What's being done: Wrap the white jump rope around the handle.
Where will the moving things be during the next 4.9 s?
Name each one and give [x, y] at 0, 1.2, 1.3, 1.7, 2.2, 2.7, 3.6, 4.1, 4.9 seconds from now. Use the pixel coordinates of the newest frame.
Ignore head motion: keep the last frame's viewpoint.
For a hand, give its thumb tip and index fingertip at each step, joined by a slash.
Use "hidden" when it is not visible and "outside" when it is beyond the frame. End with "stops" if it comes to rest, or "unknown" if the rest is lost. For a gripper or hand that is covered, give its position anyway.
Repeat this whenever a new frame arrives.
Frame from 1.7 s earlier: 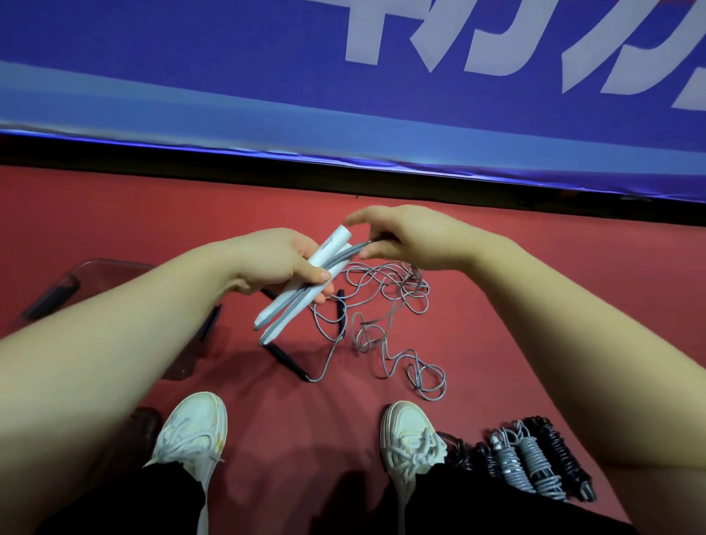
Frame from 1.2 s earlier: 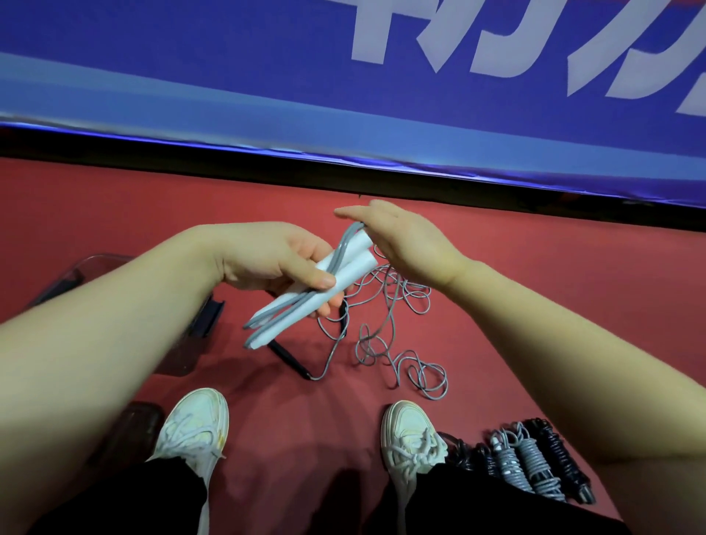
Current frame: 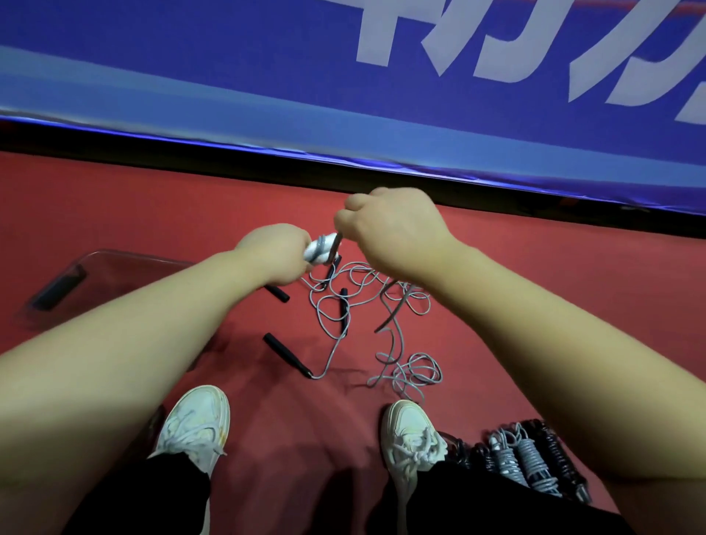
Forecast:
white-handled jump rope with gray cord: [320, 250] [339, 216] [335, 218] [302, 208] [345, 216] [312, 189] [312, 199] [370, 260] [423, 264]
left hand: [310, 260]/[300, 261] [358, 205]/[374, 191] [353, 206]/[367, 193] [316, 200]/[327, 181] [333, 223]/[327, 222] [301, 199]/[294, 202] [306, 209]/[295, 215] [351, 263]/[346, 257] [427, 288]/[430, 255]
right hand: [356, 218]/[338, 216] [366, 206]/[356, 226] [363, 205]/[353, 224] [352, 215]/[340, 226] [356, 238]/[358, 257] [389, 251]/[385, 249] [375, 264]/[361, 276] [390, 201]/[398, 227] [449, 253]/[433, 238]

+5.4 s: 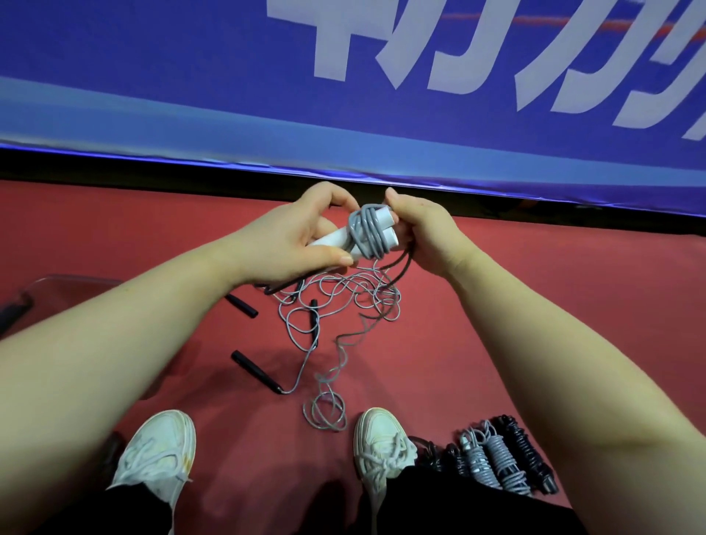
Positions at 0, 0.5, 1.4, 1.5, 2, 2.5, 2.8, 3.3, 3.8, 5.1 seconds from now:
white-handled jump rope with gray cord: [360, 237] [358, 241] [281, 212] [281, 215] [288, 211] [275, 192] [291, 194] [312, 234] [331, 273] [365, 283]
left hand: [354, 262]/[360, 215] [350, 257]/[366, 197] [289, 207]/[293, 184] [287, 210]/[292, 184] [298, 200]/[304, 177] [279, 197]/[278, 159] [291, 204]/[279, 166] [311, 246]/[304, 226] [329, 289]/[322, 271] [361, 309]/[380, 249]
right hand: [382, 194]/[392, 229] [393, 183]/[395, 218] [332, 229]/[316, 243] [332, 227]/[314, 237] [320, 237]/[318, 225] [318, 216]/[311, 236] [320, 224]/[307, 245] [332, 239]/[327, 258] [337, 262]/[334, 258] [359, 255]/[372, 276]

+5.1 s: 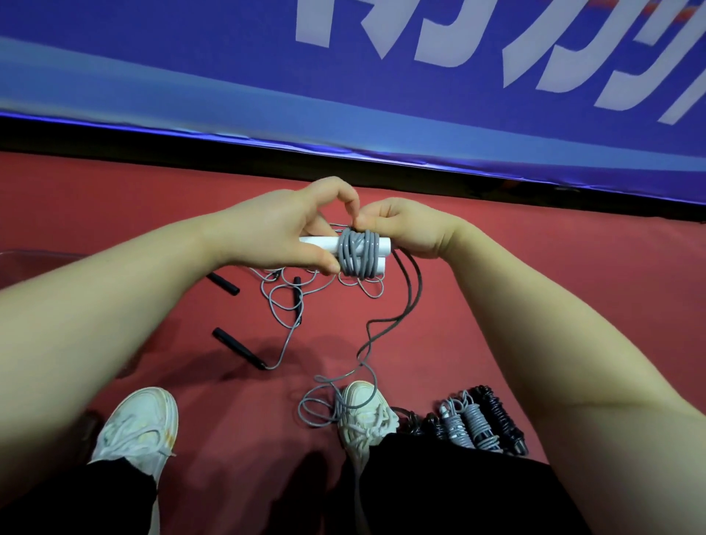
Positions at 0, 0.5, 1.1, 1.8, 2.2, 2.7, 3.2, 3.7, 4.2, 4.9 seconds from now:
white-handled jump rope with gray cord: [351, 254] [286, 191] [286, 185] [276, 173] [296, 176] [306, 169] [290, 166] [266, 156] [333, 240] [375, 159]
left hand: [346, 279]/[366, 217] [292, 188]/[301, 160] [298, 178]/[307, 156] [276, 184]/[263, 158] [300, 193]/[280, 173] [279, 197]/[303, 142] [260, 186]/[274, 140] [230, 179]/[247, 133] [277, 241]/[311, 230] [344, 193]/[365, 127]
right hand: [344, 225]/[358, 247] [325, 199]/[338, 236] [306, 209]/[296, 215] [305, 217]/[305, 227] [300, 184]/[300, 220] [321, 179]/[314, 210] [314, 192]/[336, 212] [318, 226]/[311, 234] [344, 213]/[341, 204] [355, 178]/[360, 208]

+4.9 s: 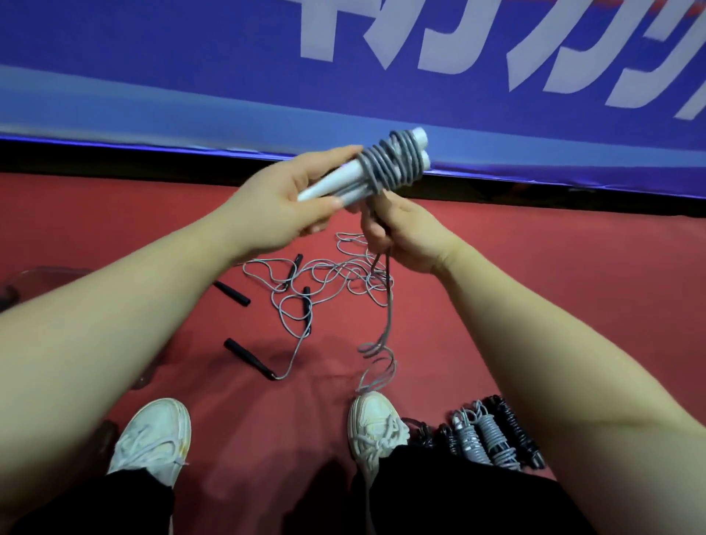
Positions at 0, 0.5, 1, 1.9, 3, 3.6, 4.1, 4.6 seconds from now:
white-handled jump rope with gray cord: [373, 172] [271, 151] [306, 160] [261, 147] [375, 244] [325, 157] [291, 164] [279, 172]
left hand: [342, 206]/[361, 141] [256, 176]/[268, 140] [285, 186]/[299, 149] [248, 172]/[247, 145] [342, 263]/[353, 240] [303, 182]/[296, 172] [273, 184]/[262, 176] [264, 192]/[265, 172]
right hand: [355, 190]/[360, 219] [320, 213]/[307, 225] [301, 227]/[305, 214] [325, 226]/[340, 232] [376, 209]/[392, 231] [339, 209]/[321, 214] [322, 213]/[319, 237] [326, 230]/[317, 245]

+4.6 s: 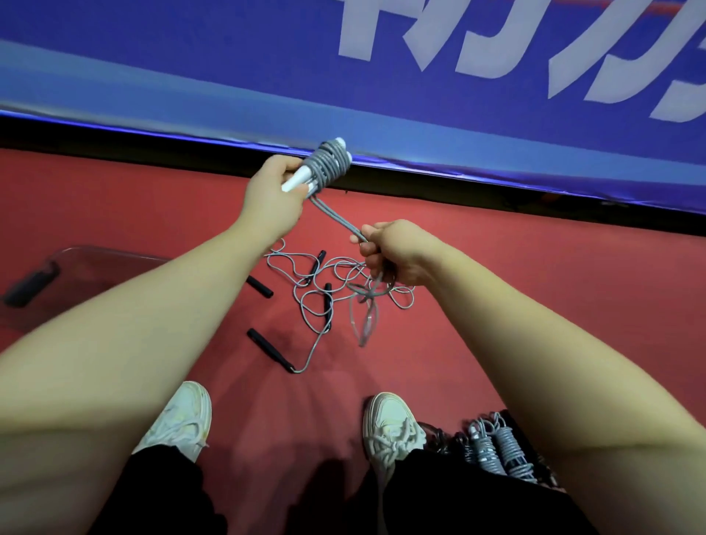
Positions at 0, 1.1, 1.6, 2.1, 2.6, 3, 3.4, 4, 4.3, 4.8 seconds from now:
white-handled jump rope with gray cord: [321, 168] [409, 274] [414, 230] [342, 151] [326, 192] [369, 237] [347, 167] [364, 169] [341, 173] [379, 263]
left hand: [304, 186]/[306, 167] [377, 272]/[381, 259] [383, 229]/[380, 220] [316, 160]/[309, 160] [303, 197]/[301, 195] [347, 229]/[343, 225] [319, 165]/[311, 168] [338, 162]/[329, 168] [318, 169]/[310, 173] [354, 241]/[358, 239]
right hand: [362, 229]/[352, 243] [395, 226]/[408, 245] [432, 203]/[442, 205] [347, 229]/[338, 241] [337, 244]/[316, 232] [388, 195]/[378, 192] [386, 263]/[388, 276] [349, 198]/[340, 215] [339, 206]/[332, 195] [390, 208]/[380, 197]

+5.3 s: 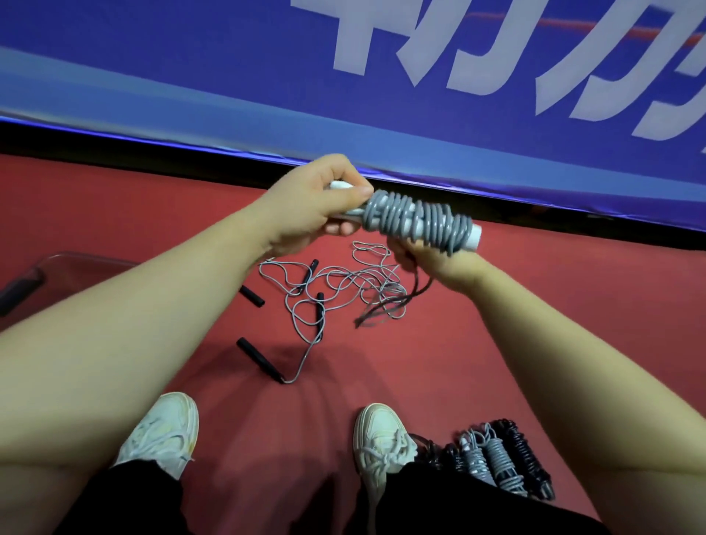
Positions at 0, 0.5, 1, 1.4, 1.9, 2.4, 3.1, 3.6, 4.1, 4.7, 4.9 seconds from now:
white-handled jump rope with gray cord: [408, 218] [351, 181] [347, 223] [384, 252] [416, 297] [406, 295] [417, 196] [363, 172] [373, 258] [444, 207] [377, 204]
left hand: [364, 193]/[358, 193] [322, 166]/[311, 168] [339, 214]/[333, 212] [357, 242]/[366, 230] [387, 278]/[401, 262] [377, 272]/[379, 259] [371, 195]/[358, 189] [335, 178]/[317, 169] [347, 247]/[350, 237] [393, 202]/[385, 176] [346, 200]/[345, 184]
right hand: [382, 236]/[380, 243] [335, 243]/[323, 248] [346, 219]/[360, 227] [376, 220]/[387, 216] [407, 237]/[434, 260] [403, 238]/[410, 253] [403, 204]/[396, 226] [351, 248]/[334, 257] [357, 226]/[361, 215] [374, 235]/[369, 239] [338, 274]/[342, 270]

